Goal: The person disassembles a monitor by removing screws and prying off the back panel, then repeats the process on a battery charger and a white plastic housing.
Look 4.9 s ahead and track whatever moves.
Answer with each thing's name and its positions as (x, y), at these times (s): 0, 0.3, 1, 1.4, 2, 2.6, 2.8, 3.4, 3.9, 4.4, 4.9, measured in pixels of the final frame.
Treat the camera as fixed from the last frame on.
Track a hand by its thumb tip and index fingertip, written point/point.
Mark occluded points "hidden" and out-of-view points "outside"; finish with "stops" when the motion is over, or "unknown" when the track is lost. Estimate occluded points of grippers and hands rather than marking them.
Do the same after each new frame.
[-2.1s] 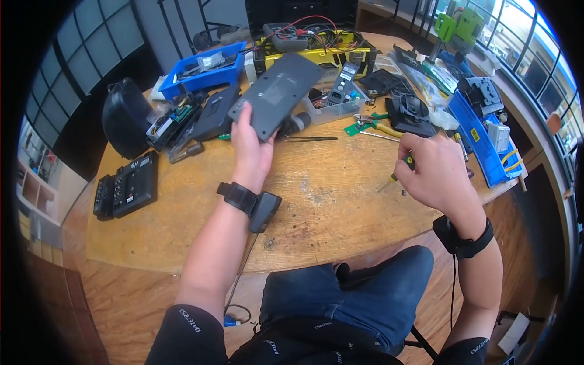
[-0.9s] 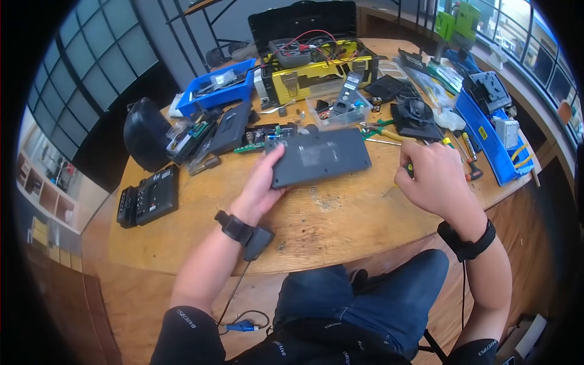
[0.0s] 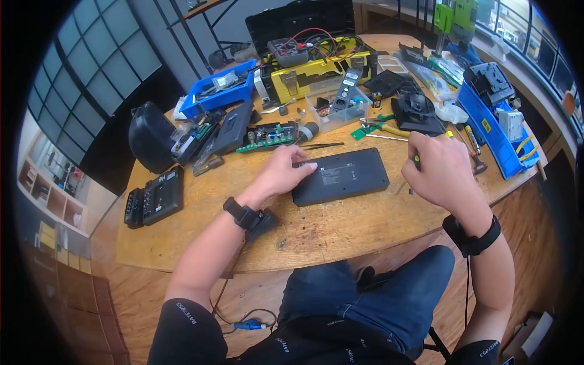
green and yellow screwdriver: (416, 163) (413, 165) (410, 161) (412, 161) (423, 165) (435, 100) (435, 119) (441, 149) (417, 148) (390, 158) (388, 158)
left hand: (313, 165)/(304, 157) (335, 160)/(330, 153) (341, 155)/(330, 154) (331, 150)/(322, 149) (299, 149)/(300, 153) (292, 150)/(292, 153) stops
right hand: (413, 162)/(420, 157) (410, 161)/(416, 157) (410, 158)/(414, 153) (412, 158)/(416, 152) (423, 159)/(429, 156) (419, 102)/(422, 103) (431, 124)/(429, 120) (443, 156)/(441, 144) (407, 160)/(411, 144) (380, 189)/(377, 146) (380, 188)/(377, 148)

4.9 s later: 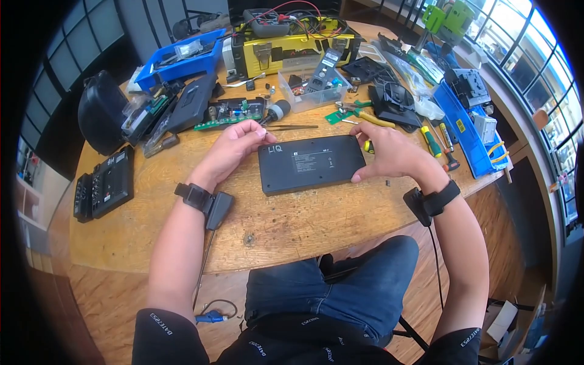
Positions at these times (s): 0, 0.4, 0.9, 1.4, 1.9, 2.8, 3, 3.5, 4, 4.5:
black tweezers: (293, 127) (293, 127) (293, 127) (293, 127) (293, 127) (293, 127) (287, 128) (339, 126) (334, 129) (335, 134)
right hand: (358, 179)/(356, 135) (357, 179)/(357, 135) (356, 179)/(357, 134) (357, 177)/(356, 133) (347, 118)/(354, 119) (320, 120)/(327, 111) (301, 129)/(304, 122) (348, 127)/(344, 123) (346, 130)/(342, 124) (344, 133)/(342, 132)

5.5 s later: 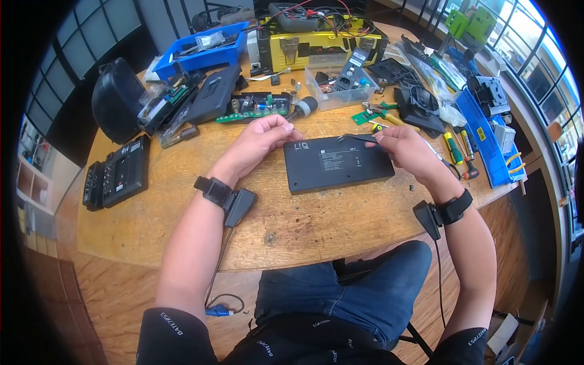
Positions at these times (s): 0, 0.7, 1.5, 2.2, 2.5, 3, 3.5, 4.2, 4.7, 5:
right hand: (375, 136)/(367, 145) (379, 135)/(378, 138) (374, 138)/(369, 145) (375, 139)/(371, 144) (374, 141)/(371, 142) (374, 140)/(367, 150) (376, 142)/(372, 138) (366, 156)/(373, 151) (362, 150)/(359, 142) (365, 145)/(362, 141)

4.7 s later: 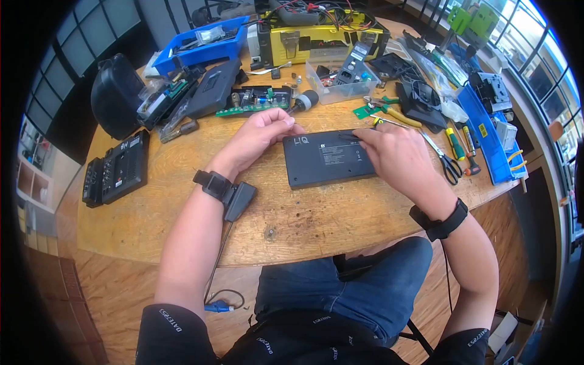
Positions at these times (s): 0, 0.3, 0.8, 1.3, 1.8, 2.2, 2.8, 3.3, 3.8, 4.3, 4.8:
black back panel with white label: (337, 156) (337, 156) (337, 156) (337, 156) (337, 156) (337, 156) (337, 156) (337, 144) (340, 144) (337, 139) (336, 139)
black tweezers: (354, 137) (356, 134) (360, 131) (357, 134) (356, 131) (357, 132) (359, 134) (364, 128) (368, 126) (364, 119) (364, 122)
right hand: (364, 144)/(361, 136) (366, 139)/(363, 135) (366, 133)/(362, 131) (362, 140)/(361, 136) (364, 139)/(362, 133) (365, 136)/(363, 131) (367, 137)/(364, 132) (373, 132)/(369, 127) (381, 133)/(386, 131) (377, 126)/(381, 125) (374, 134)/(381, 131)

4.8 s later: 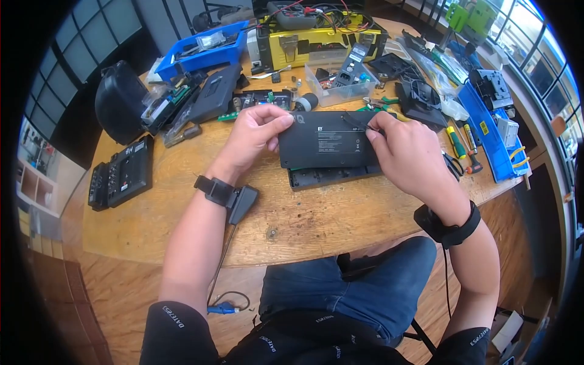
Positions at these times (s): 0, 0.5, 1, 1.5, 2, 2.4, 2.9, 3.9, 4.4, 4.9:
black device housing: (337, 177) (337, 177) (337, 177) (337, 177) (337, 177) (337, 177) (337, 177) (361, 168) (306, 168) (178, 184)
black back panel with white label: (334, 141) (336, 143) (337, 143) (340, 144) (339, 153) (339, 157) (336, 155) (352, 153) (301, 153) (176, 173)
black tweezers: (361, 123) (367, 122) (378, 121) (390, 166) (384, 172) (386, 178) (377, 166) (413, 145) stops
left hand: (290, 119)/(291, 122) (293, 121)/(294, 125) (289, 120)/(291, 124) (281, 114)/(285, 116) (304, 142)/(303, 142) (302, 146)/(301, 144) (303, 148)/(302, 146) (332, 189)/(336, 130) (287, 194)/(279, 133) (179, 206)/(152, 169)
right hand: (371, 135)/(378, 132) (377, 129)/(380, 127) (378, 133)/(380, 117) (387, 155)/(393, 152) (390, 172)/(388, 165) (389, 175)/(388, 170) (374, 172)/(380, 166) (400, 153)/(404, 162) stops

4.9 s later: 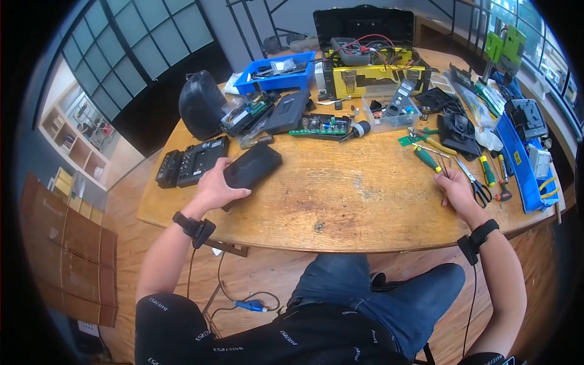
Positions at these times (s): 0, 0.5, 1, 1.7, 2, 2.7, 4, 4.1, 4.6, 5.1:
black device housing: (251, 174) (240, 173) (284, 181) (381, 185) stops
black back panel with white label: (249, 168) (237, 169) (281, 175) (379, 178) stops
black tweezers: (444, 167) (444, 168) (444, 169) (431, 172) (419, 170) (419, 168) (399, 148) (399, 148) (400, 150) (430, 151)
left hand: (246, 193)/(229, 161) (241, 190)/(217, 168) (273, 206)/(257, 165) (355, 204)/(356, 156) (356, 203)/(354, 157) (354, 206)/(351, 159) (356, 200)/(355, 156) (356, 201)/(355, 156) unknown

